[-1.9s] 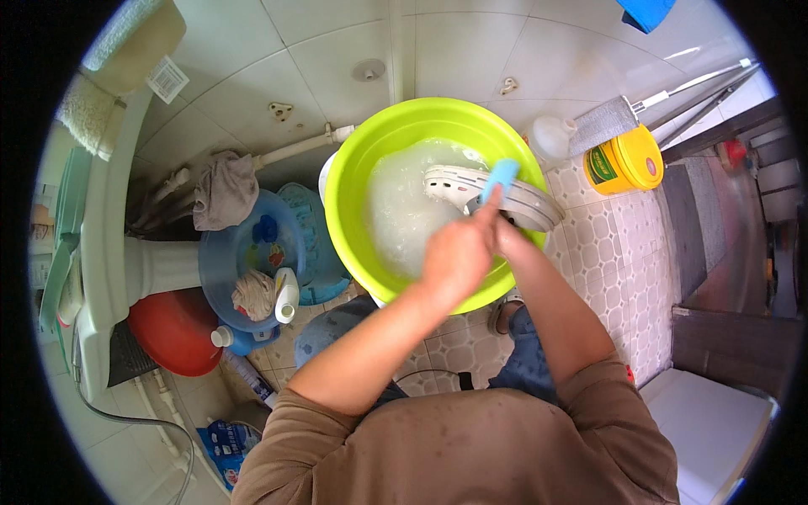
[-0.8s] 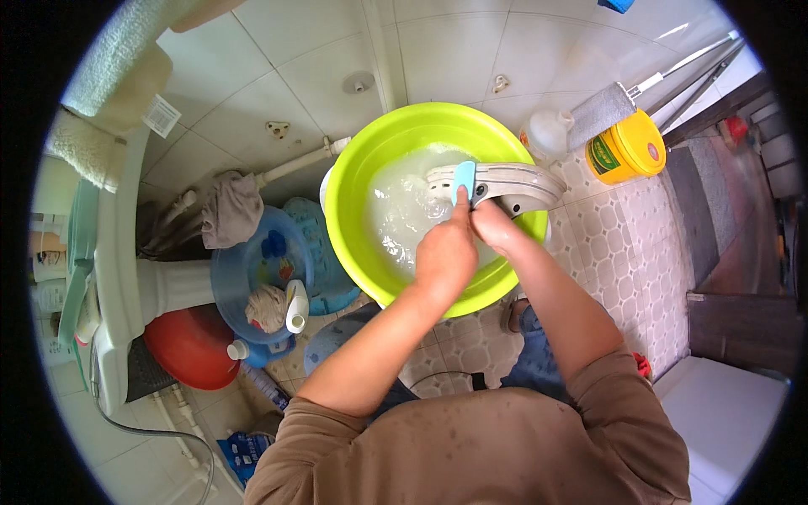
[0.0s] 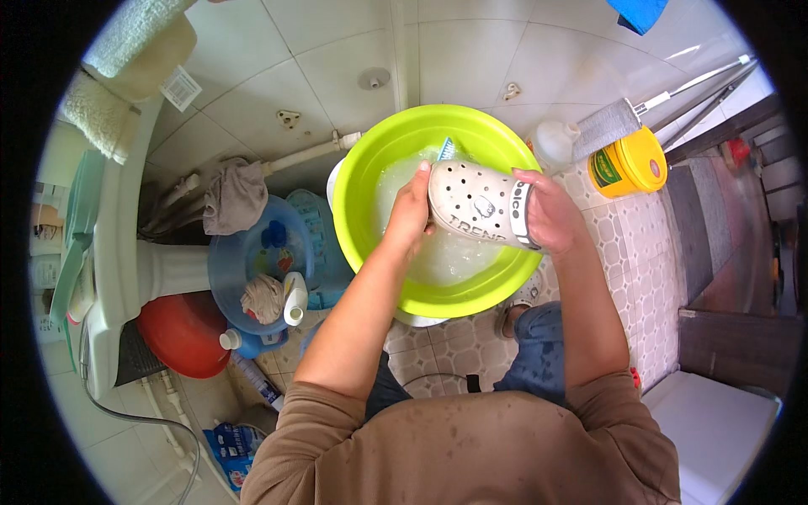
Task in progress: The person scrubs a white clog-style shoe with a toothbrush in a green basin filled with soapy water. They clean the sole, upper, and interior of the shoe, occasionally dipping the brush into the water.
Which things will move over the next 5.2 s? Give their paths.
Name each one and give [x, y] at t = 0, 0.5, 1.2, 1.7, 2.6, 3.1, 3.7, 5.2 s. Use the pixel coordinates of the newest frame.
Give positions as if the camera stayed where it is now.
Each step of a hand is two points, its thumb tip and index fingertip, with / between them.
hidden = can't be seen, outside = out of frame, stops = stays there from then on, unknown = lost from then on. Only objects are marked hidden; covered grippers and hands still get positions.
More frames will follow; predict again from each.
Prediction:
white clog shoe: [492, 206] [519, 204] [503, 203] [508, 204] [510, 206] [510, 206] [508, 207] [512, 201]
light blue scrub brush: [443, 154] [467, 193] [457, 199] [440, 190] [442, 185] [435, 181] [443, 183] [446, 167]
left hand: [429, 169]/[444, 186] [459, 219]/[461, 201] [452, 230]/[453, 199] [450, 222]/[448, 193] [449, 214]/[451, 186] [441, 213]/[444, 185] [445, 212]/[447, 187] [457, 210]/[462, 178]
right hand: [512, 178]/[485, 178] [475, 213]/[473, 201] [468, 216]/[472, 204] [466, 215]/[462, 202] [468, 217]/[462, 204] [466, 217]/[462, 206] [465, 222]/[455, 199] [504, 163]/[477, 164]

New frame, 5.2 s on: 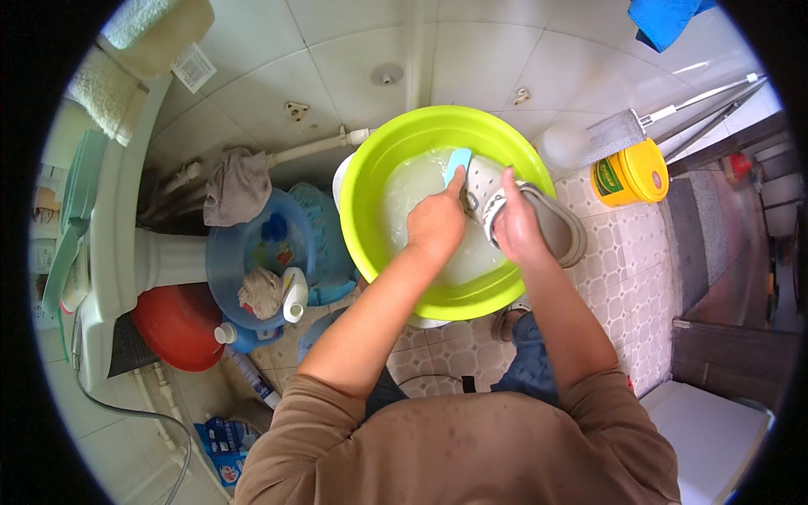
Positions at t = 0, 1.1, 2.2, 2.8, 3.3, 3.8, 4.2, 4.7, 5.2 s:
white clog shoe: [520, 206] [531, 205] [513, 199] [507, 203] stops
light blue scrub brush: [456, 169] [468, 185] [469, 219] [465, 203] [451, 191] [462, 192] [459, 198] [454, 191] [448, 194]
left hand: [464, 212]/[471, 180] [465, 214]/[452, 194] [465, 244]/[459, 217] [466, 235]/[461, 203] [457, 225]/[454, 193] [462, 217]/[460, 196] [462, 229]/[454, 198] [463, 223]/[462, 191] [454, 226]/[449, 193]
right hand: [514, 169]/[486, 167] [487, 188]/[477, 184] [482, 200]/[478, 195] [481, 184]/[470, 188] [473, 183]/[464, 187] [474, 185]/[466, 190] [471, 182]/[463, 187] [477, 177]/[463, 185] [479, 177]/[465, 182]

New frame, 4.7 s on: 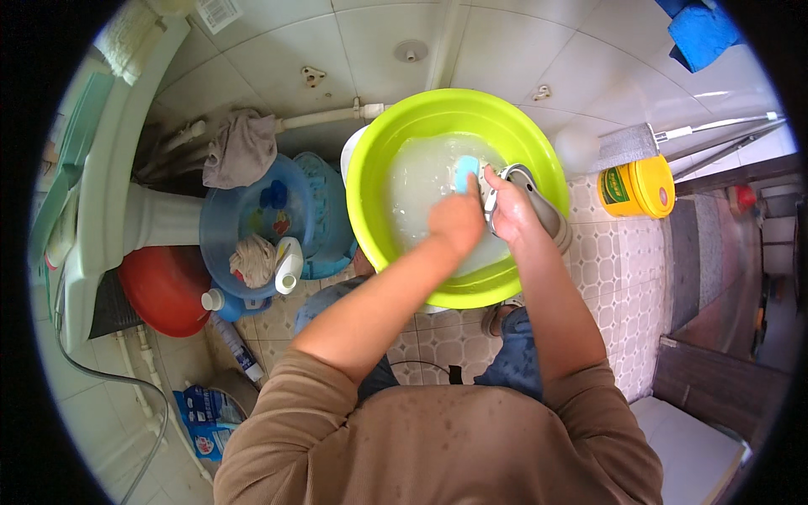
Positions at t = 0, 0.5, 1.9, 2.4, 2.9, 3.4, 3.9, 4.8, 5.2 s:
white clog shoe: [514, 193] [515, 195] [512, 199] [511, 198] [505, 191] [493, 185] [472, 169] [467, 177] [459, 174]
light blue scrub brush: [466, 177] [459, 178] [445, 183] [482, 204] [485, 191] [431, 145] [420, 131] [428, 175] [432, 196]
left hand: [471, 210]/[473, 178] [461, 212]/[460, 178] [459, 214]/[449, 183] [479, 231]/[477, 195] [471, 229]/[486, 189] [439, 149]/[449, 164] [453, 150]/[438, 149] [426, 174]/[409, 173] [429, 234]/[439, 205]
right hand: [491, 166]/[475, 172] [492, 166]/[477, 169] [497, 169]/[480, 171] [492, 170]/[477, 175] [511, 154]/[485, 158] [536, 151]/[504, 146] [511, 197]/[493, 184] [500, 155]/[469, 152] [491, 159]/[465, 155]

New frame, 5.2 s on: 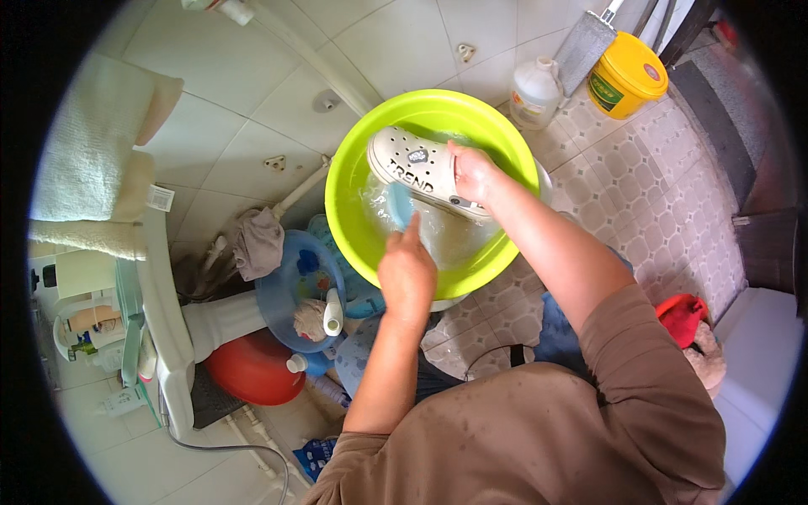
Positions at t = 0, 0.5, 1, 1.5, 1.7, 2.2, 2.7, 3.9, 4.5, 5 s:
white clog shoe: [429, 172] [428, 174] [422, 178] [419, 189] [410, 202] stops
light blue scrub brush: [400, 208] [418, 198] [439, 201] [437, 199] [434, 173] [432, 180] [430, 183] [431, 195] [431, 177] [421, 177]
left hand: [415, 240]/[411, 211] [423, 232]/[415, 206] [443, 221]/[438, 205] [442, 221]/[438, 207] [443, 191]/[439, 178] [440, 198]/[435, 187] [438, 205]/[433, 191] [434, 213]/[431, 200] [433, 194]/[432, 180] [426, 205]/[422, 187]
right hand: [447, 142]/[425, 152] [446, 142]/[421, 155] [461, 124]/[416, 156] [455, 134]/[418, 173] [453, 137]/[422, 176] [444, 145]/[424, 176] [439, 148]/[424, 177] [438, 152]/[420, 182] [440, 151]/[425, 180] [428, 166]/[423, 182]

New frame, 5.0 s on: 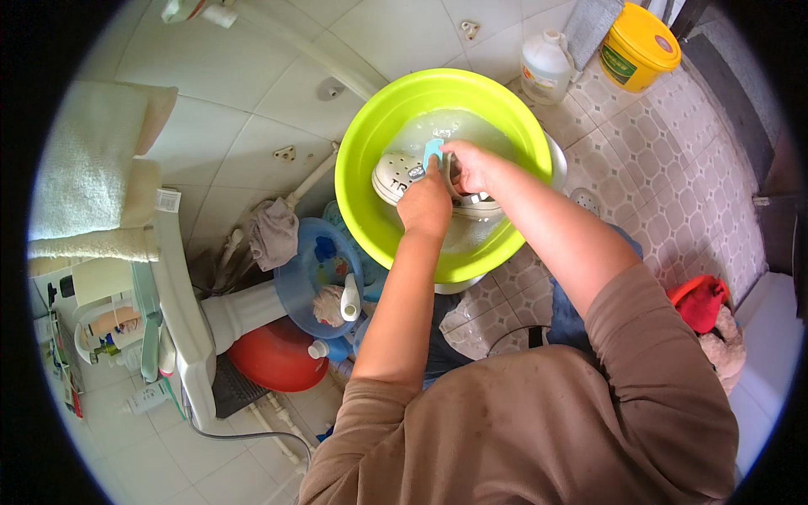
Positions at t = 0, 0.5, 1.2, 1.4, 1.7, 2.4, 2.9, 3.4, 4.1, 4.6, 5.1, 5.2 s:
white clog shoe: [427, 183] [437, 174] [437, 171] [436, 166] [443, 162] [435, 166] [443, 167] [442, 167] [437, 171] [436, 172] [453, 152] [461, 166]
light blue scrub brush: [433, 157] [435, 187] [448, 188] [451, 157] [456, 178] [451, 152] [407, 148] [431, 202] [419, 152] [379, 181] [406, 172] [411, 174]
left hand: [439, 185]/[435, 166] [435, 220]/[428, 189] [458, 213]/[448, 188] [459, 181]/[451, 160] [458, 222]/[452, 185] [456, 187]/[449, 157] [421, 185]/[405, 163] [436, 224]/[425, 201] [426, 179]/[419, 160] [397, 198]/[378, 186] [421, 197]/[403, 178] [428, 205]/[407, 182]
right hand: [441, 145]/[437, 161] [445, 147]/[442, 146] [441, 141]/[434, 148] [450, 133]/[444, 137] [456, 136]/[446, 138] [462, 122]/[449, 134] [452, 131]/[447, 137] [453, 123]/[446, 136] [450, 119]/[435, 142] [423, 162]/[418, 160] [444, 136]/[440, 136] [444, 138]/[440, 141]

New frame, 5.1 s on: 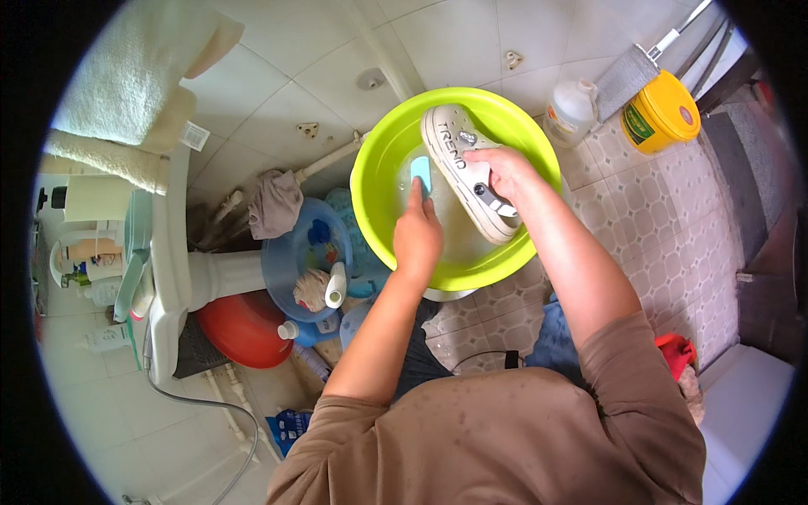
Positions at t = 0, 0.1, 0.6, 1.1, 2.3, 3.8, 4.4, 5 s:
white clog shoe: [468, 170] [473, 185] [481, 199] [483, 171] [481, 176] [496, 183] [494, 187] [496, 180]
light blue scrub brush: [420, 178] [427, 181] [441, 194] [419, 178] [427, 180] [476, 182] stops
left hand: [429, 205]/[415, 183] [436, 214]/[421, 187] [438, 218]/[432, 197] [422, 196]/[415, 180] [434, 193]/[436, 182] [464, 214]/[468, 189] [467, 213]/[472, 195] [463, 215]/[466, 198]
right hand: [465, 153]/[460, 152] [464, 155]/[459, 157] [456, 218]/[463, 189] [494, 176]/[502, 164] [503, 177]/[491, 165] [509, 188]/[507, 185] [507, 195]/[506, 193] [507, 184]/[505, 179]

